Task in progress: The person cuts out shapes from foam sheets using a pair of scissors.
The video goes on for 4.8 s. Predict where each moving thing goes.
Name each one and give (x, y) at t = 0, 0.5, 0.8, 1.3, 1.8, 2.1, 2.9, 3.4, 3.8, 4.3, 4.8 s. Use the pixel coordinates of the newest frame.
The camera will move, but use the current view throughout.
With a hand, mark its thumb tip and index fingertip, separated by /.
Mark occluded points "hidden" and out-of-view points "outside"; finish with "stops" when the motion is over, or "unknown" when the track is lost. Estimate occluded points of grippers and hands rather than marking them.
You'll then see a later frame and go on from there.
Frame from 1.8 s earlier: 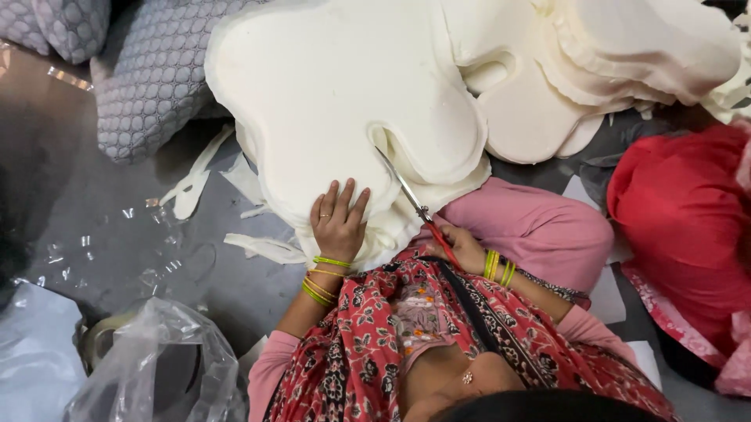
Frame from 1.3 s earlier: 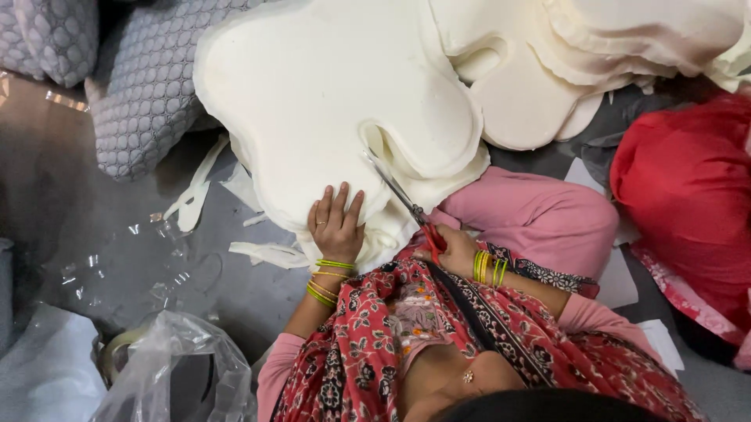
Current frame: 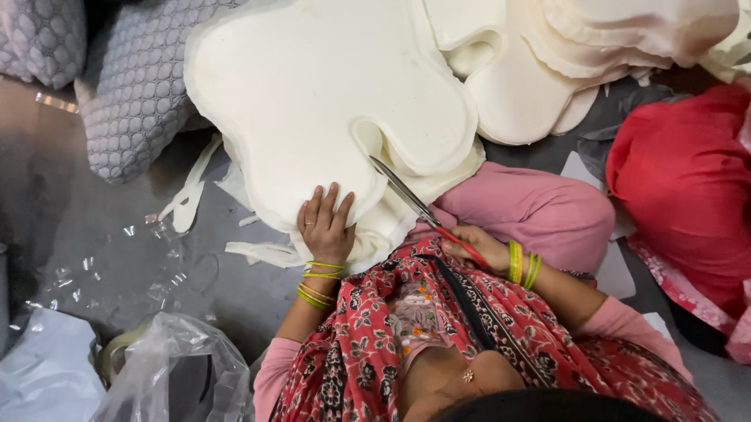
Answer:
red-handled scissors: (428, 217) (429, 217) (412, 210) (399, 202) (398, 203) (399, 203) (450, 137) (472, 144) (491, 142) (502, 191) (571, 138)
cream foam seat cushion with notch: (330, 94) (330, 94) (330, 94) (330, 94) (330, 94) (330, 94) (330, 94) (320, 100) (320, 96) (386, 15) (379, 114)
left hand: (342, 216)/(352, 193) (341, 215)/(349, 193) (344, 216)/(349, 192) (344, 216)/(351, 194) (346, 214)/(352, 194) (345, 215)/(352, 195) (392, 232)/(388, 200) (403, 148)/(391, 154) (389, 112)/(377, 117) (343, 166)/(346, 106) (350, 172)/(337, 162)
right hand: (447, 249)/(451, 254) (445, 246)/(452, 252) (422, 244)/(422, 241) (403, 244)/(419, 237) (399, 242)/(416, 237) (399, 240)/(416, 237) (446, 178)/(453, 180) (455, 178)/(461, 186) (468, 173)/(471, 180) (502, 171)/(483, 169) (544, 178)/(542, 184)

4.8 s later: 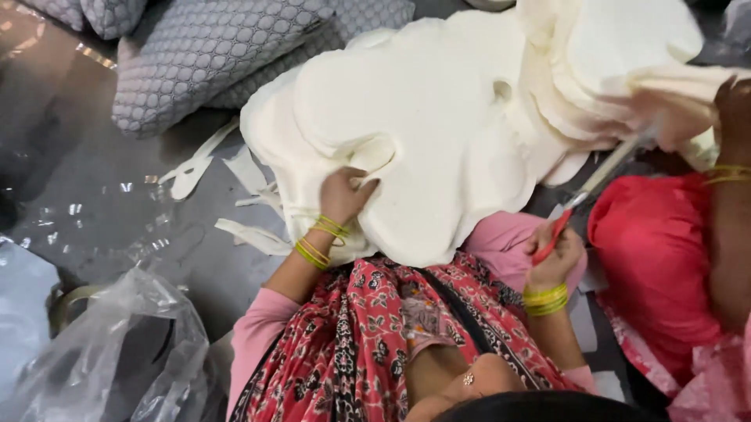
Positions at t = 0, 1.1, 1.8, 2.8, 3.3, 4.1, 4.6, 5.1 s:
red-handled scissors: (580, 197) (455, 218) (455, 222) (457, 220) (439, 227) (451, 214) (453, 213) (484, 202)
cream foam seat cushion with notch: (417, 135) (424, 146) (414, 152) (408, 154) (405, 154) (422, 143) (427, 149) (417, 143)
right hand: (550, 228)/(546, 233) (440, 255)/(454, 258) (441, 263)/(457, 267) (444, 263)/(460, 266) (430, 268)/(442, 271) (435, 252)/(453, 257) (436, 252)/(452, 257) (471, 240)/(477, 241)

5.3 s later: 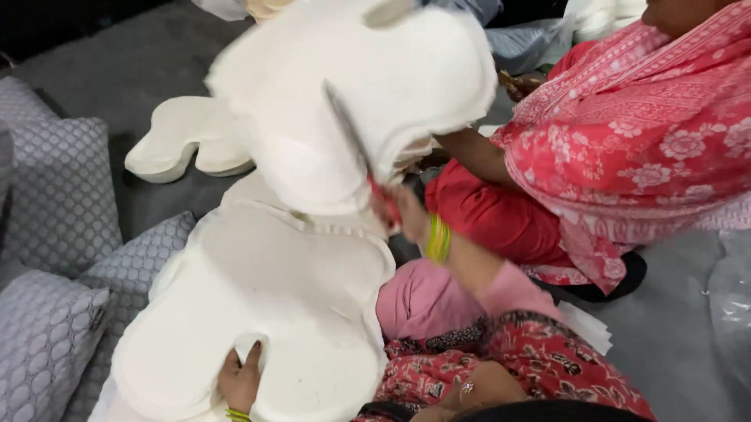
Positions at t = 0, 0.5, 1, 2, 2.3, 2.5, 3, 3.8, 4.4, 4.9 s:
red-handled scissors: (365, 170) (364, 205) (330, 298) (325, 325) (325, 325) (325, 323) (323, 321) (331, 304) (330, 325) (326, 331)
cream foam seat cushion with notch: (252, 311) (261, 314) (264, 309) (268, 301) (265, 302) (264, 300) (266, 301) (265, 298) (256, 297) (253, 299)
small foam offcut: hidden hidden hidden (257, 340) (258, 341) (259, 339) (256, 341) (251, 324) (252, 331) (255, 330)
left hand: (258, 344)/(255, 346) (265, 357)/(259, 350) (265, 347)/(262, 346) (264, 339)/(263, 337) (268, 340)/(264, 336) (270, 342)/(264, 337) (265, 349)/(259, 337) (262, 324)/(254, 329) (260, 330)/(261, 326) (264, 329)/(263, 325)
right hand: (384, 192)/(377, 208) (390, 223)/(382, 240) (353, 333)/(367, 317) (351, 355)/(357, 334) (351, 354)/(358, 333) (351, 354)/(359, 334) (349, 350)/(358, 331) (361, 322)/(364, 318) (353, 322)/(369, 329) (350, 333)/(359, 338)

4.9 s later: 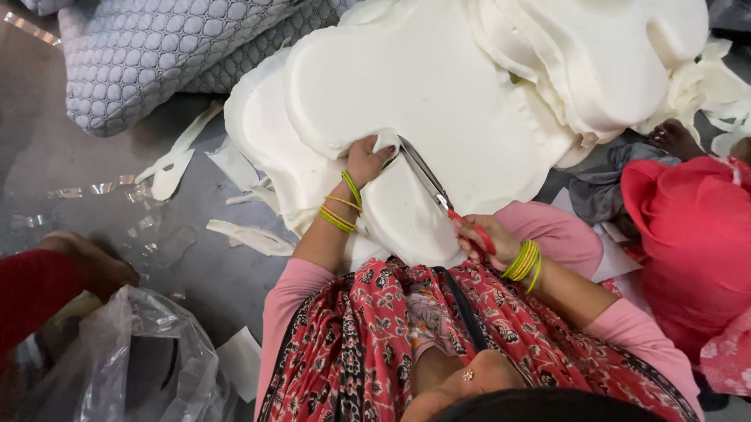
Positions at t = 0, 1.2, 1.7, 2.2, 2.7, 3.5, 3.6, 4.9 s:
red-handled scissors: (442, 203) (466, 181) (457, 171) (459, 170) (459, 169) (458, 169) (462, 168) (528, 215)
small foam offcut: (386, 142) (385, 142) (385, 143) (388, 146) (390, 150) (389, 154) (391, 152) (204, 247)
left hand: (393, 148)/(394, 145) (390, 151)/(393, 143) (389, 153)/(394, 143) (390, 156)/(396, 146) (389, 159)/(398, 151) (388, 159)/(396, 151) (389, 158)/(397, 149) (451, 225)/(423, 166)
right hand: (459, 225)/(459, 235) (485, 202)/(492, 211) (477, 198)/(483, 203) (480, 197)/(488, 200) (480, 197)/(488, 198) (478, 202)/(490, 194) (481, 203)/(489, 194) (526, 266)/(533, 246)

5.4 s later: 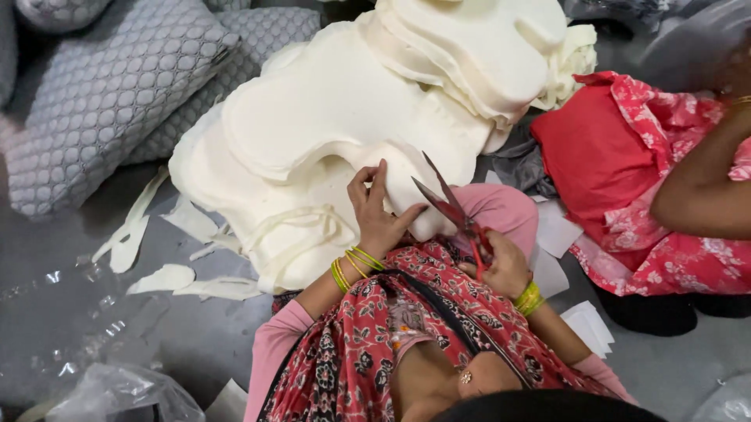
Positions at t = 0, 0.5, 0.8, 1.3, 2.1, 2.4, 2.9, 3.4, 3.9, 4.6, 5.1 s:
red-handled scissors: (460, 219) (481, 218) (479, 228) (466, 233) (462, 222) (459, 216) (467, 215) (486, 203) (506, 190) (499, 173) (478, 202)
cream foam seat cushion with notch: (346, 123) (363, 121) (363, 124) (352, 131) (343, 129) (336, 128) (333, 126) (331, 128) (337, 127) (335, 129) (336, 134)
left hand: (424, 208)/(383, 162) (424, 223)/(367, 163) (434, 226)/(375, 166) (431, 227)/(375, 173) (429, 227)/(376, 175) (430, 231)/(385, 183) (431, 235)/(396, 187) (429, 238)/(402, 191) (433, 244)/(415, 197) (436, 245)/(425, 200) (436, 237)/(406, 192)
right hand: (461, 267)/(481, 238) (470, 264)/(488, 240) (472, 271)/(489, 247) (467, 278)/(484, 250) (463, 264)/(482, 246) (460, 262)/(479, 241) (474, 258)/(488, 240) (506, 245)/(514, 229) (531, 230)/(546, 209) (531, 207)/(549, 186) (490, 247)/(504, 221)

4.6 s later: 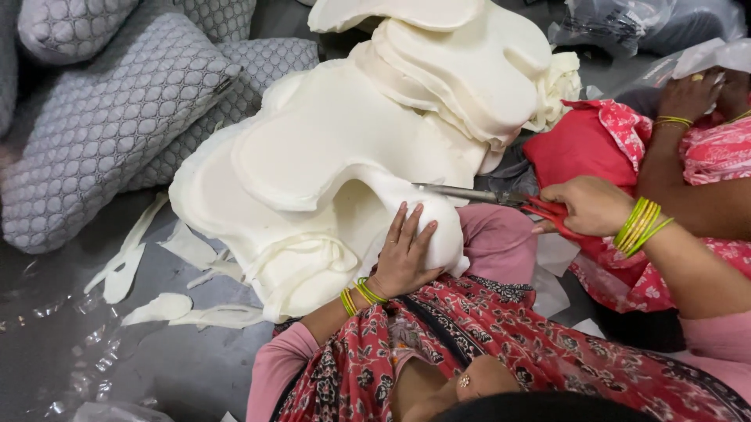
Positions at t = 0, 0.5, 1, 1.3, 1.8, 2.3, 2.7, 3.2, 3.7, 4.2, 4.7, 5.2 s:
red-handled scissors: (505, 198) (482, 226) (473, 229) (486, 209) (452, 205) (424, 200) (436, 199) (477, 199) (459, 205) (463, 206) stops
left hand: (441, 266)/(434, 221) (441, 258)/(416, 213) (441, 258)/(414, 213) (428, 231)/(378, 181) (387, 183)/(342, 149) (385, 200)/(325, 172) (410, 251)/(393, 210) (385, 224)/(392, 218) (389, 228)/(397, 224) (390, 231)/(401, 224) (412, 260)/(411, 224) (418, 253)/(426, 224)
right hand: (536, 234)/(552, 214) (493, 270)/(507, 246) (477, 270)/(493, 245) (488, 253)/(501, 246) (446, 248)/(452, 236) (421, 243)/(426, 231) (443, 244)/(449, 218) (490, 234)/(500, 189) (472, 234)/(484, 204) (478, 234)/(492, 213) (479, 231)/(495, 211) (490, 221)/(496, 207)

